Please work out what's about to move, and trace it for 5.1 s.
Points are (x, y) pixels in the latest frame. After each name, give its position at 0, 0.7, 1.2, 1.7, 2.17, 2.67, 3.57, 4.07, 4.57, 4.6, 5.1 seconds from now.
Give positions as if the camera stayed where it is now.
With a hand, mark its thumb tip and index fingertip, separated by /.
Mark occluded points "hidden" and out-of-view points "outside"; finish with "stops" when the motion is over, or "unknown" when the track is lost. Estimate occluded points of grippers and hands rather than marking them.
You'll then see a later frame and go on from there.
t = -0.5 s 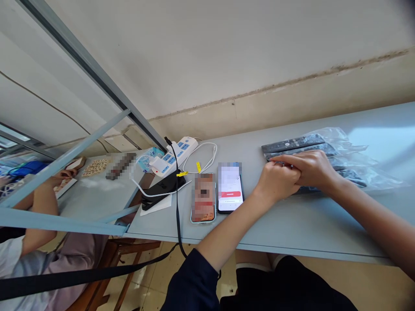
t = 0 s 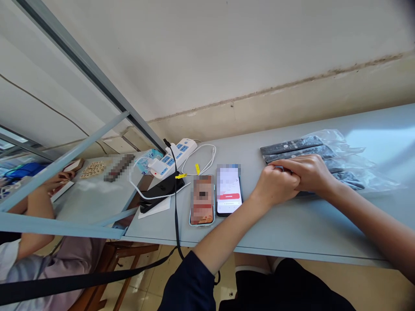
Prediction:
left hand: (292, 179)/(289, 178) (289, 177)/(286, 176) (291, 176)/(287, 175) (284, 173)/(285, 176) (297, 170)/(287, 154) (319, 199)/(303, 163) (307, 178)/(288, 157) (311, 184)/(298, 160) unknown
right hand: (287, 170)/(272, 169) (285, 172)/(269, 168) (285, 169)/(268, 165) (283, 169)/(264, 168) (294, 153)/(286, 143) (319, 152)/(305, 142) unknown

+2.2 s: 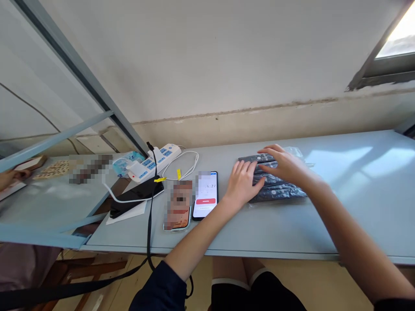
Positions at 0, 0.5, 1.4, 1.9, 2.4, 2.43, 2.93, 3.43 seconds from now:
left hand: (264, 178)/(258, 165) (280, 204)/(270, 173) (271, 186)/(259, 168) (274, 191)/(266, 171) unknown
right hand: (262, 164)/(257, 156) (283, 165)/(274, 156) unknown

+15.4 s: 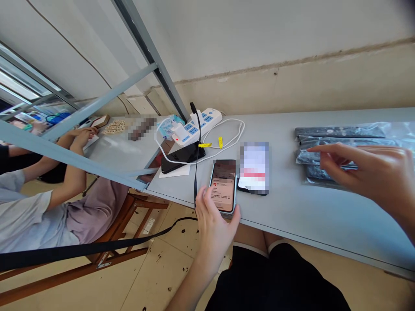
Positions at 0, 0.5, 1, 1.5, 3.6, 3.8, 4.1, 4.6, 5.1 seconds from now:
left hand: (231, 206)/(215, 187) (229, 182)/(209, 163) (196, 184)/(184, 175) (200, 194)/(202, 174) unknown
right hand: (330, 149)/(311, 154) (338, 147)/(317, 153) (333, 147)/(317, 151) (335, 143)/(319, 144) (334, 147)/(320, 143) (334, 147)/(317, 144) (332, 147)/(319, 143) (330, 147)/(314, 146) (331, 150)/(308, 145)

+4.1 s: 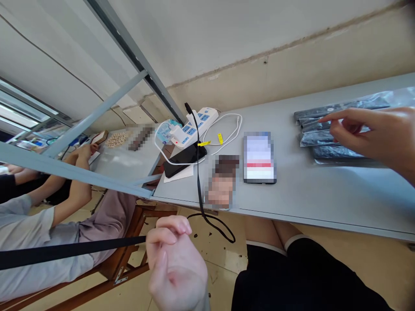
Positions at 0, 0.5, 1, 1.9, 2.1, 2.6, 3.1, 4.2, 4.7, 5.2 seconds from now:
left hand: (162, 246)/(177, 245) (197, 211)/(201, 198) (197, 207)/(198, 194) (205, 207)/(206, 196) (206, 207)/(207, 196) (207, 208)/(210, 200) (207, 207)/(209, 199) (207, 202)/(210, 197) stops
right hand: (337, 121)/(322, 121) (335, 121)/(317, 124) (336, 124)/(311, 124) (337, 126)/(310, 128) (336, 126)/(309, 128) (335, 129)/(309, 129) (336, 129)/(311, 128) (332, 128)/(306, 126) (333, 125)/(310, 130) (336, 124)/(314, 127)

